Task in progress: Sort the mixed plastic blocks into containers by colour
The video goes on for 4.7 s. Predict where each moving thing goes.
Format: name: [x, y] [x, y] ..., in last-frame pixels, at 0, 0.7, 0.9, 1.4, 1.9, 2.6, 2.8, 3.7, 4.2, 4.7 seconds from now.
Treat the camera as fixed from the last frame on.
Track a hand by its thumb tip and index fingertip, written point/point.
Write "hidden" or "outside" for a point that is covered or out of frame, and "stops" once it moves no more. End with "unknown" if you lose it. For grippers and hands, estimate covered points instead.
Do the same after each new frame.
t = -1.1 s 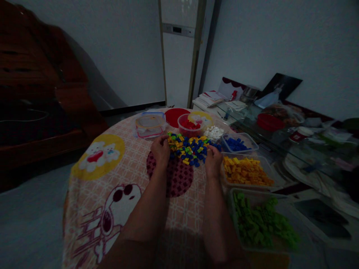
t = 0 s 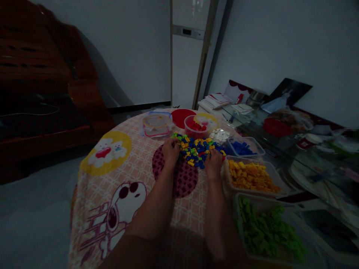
right hand: [209, 156]/[207, 150] [207, 164]/[207, 165] [206, 160]/[206, 161] [224, 143]/[225, 142] [232, 146]/[238, 140] [200, 154]/[196, 154] [199, 154]/[196, 155] [218, 138]/[223, 133] [191, 149]/[189, 145] unknown

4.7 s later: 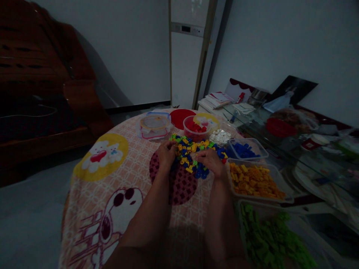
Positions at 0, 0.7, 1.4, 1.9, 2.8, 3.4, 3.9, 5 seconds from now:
left hand: [173, 146]/[176, 143] [185, 153]/[188, 150] [171, 147]/[173, 145] [170, 146]/[171, 145] [170, 147]/[172, 147] [171, 147]/[172, 147] [173, 148]/[174, 148] [174, 149]/[175, 150]

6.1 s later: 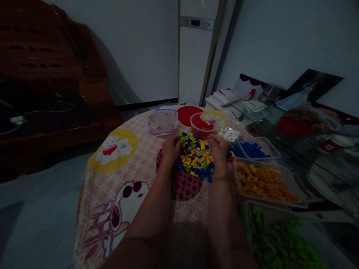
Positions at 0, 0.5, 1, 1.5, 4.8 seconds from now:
left hand: [180, 142]/[181, 138] [187, 146]/[187, 147] [185, 147]/[186, 146] [189, 146]/[190, 145] [173, 141]/[175, 137]
right hand: [210, 139]/[208, 135] [199, 148]/[193, 149] [196, 149]/[189, 150] [194, 146]/[190, 147] [199, 151]/[199, 149]

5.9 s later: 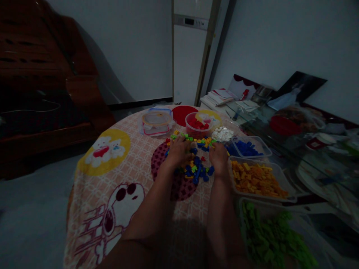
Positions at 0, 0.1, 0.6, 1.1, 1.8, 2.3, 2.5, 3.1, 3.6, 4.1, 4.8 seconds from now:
left hand: [191, 155]/[193, 143] [189, 154]/[191, 143] [183, 148]/[184, 141] [183, 145]/[183, 140] [183, 145]/[185, 140] [184, 145]/[185, 140] [183, 145]/[185, 140] [180, 141]/[181, 137] stops
right hand: [213, 147]/[212, 144] [212, 147]/[211, 144] [217, 144]/[216, 139] [220, 143]/[219, 142] [216, 146]/[216, 146] unknown

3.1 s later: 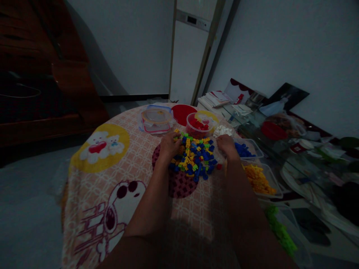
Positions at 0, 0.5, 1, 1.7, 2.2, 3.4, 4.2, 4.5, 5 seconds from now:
clear tub of blue blocks: [246, 149] [246, 149] [246, 149] [249, 150] [232, 149] [224, 145] stops
left hand: [180, 140]/[181, 136] [179, 139]/[180, 136] [180, 140]/[181, 137] [179, 140]/[180, 137] [179, 140]/[180, 138] [188, 141]/[191, 139] [204, 154]/[205, 153] stops
right hand: [218, 141]/[215, 143] [203, 143]/[201, 142] [221, 139]/[222, 135] [234, 146]/[233, 144] [220, 142]/[216, 137] [212, 153]/[207, 156] [220, 161]/[214, 166] [221, 160]/[215, 166] [227, 159]/[220, 165]

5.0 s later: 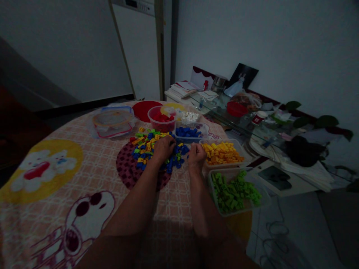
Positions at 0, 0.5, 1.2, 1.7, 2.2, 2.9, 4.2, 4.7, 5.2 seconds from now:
small blue block: hidden hidden hidden hidden hidden hidden [172, 140] [175, 134] [178, 128]
left hand: [174, 145]/[176, 144] [177, 137]/[179, 129] [178, 146]/[179, 145] [175, 151]/[177, 146] [173, 145]/[177, 146] [172, 153]/[176, 149] [178, 142]/[178, 143] [175, 141]/[179, 133] [173, 140]/[170, 122]
right hand: [194, 145]/[191, 152] [192, 145]/[188, 151] [191, 146]/[187, 150] [191, 146]/[187, 152] [191, 145]/[186, 150] [190, 145]/[186, 150] [190, 146]/[185, 149] [189, 144]/[186, 145] [181, 129]/[182, 123]

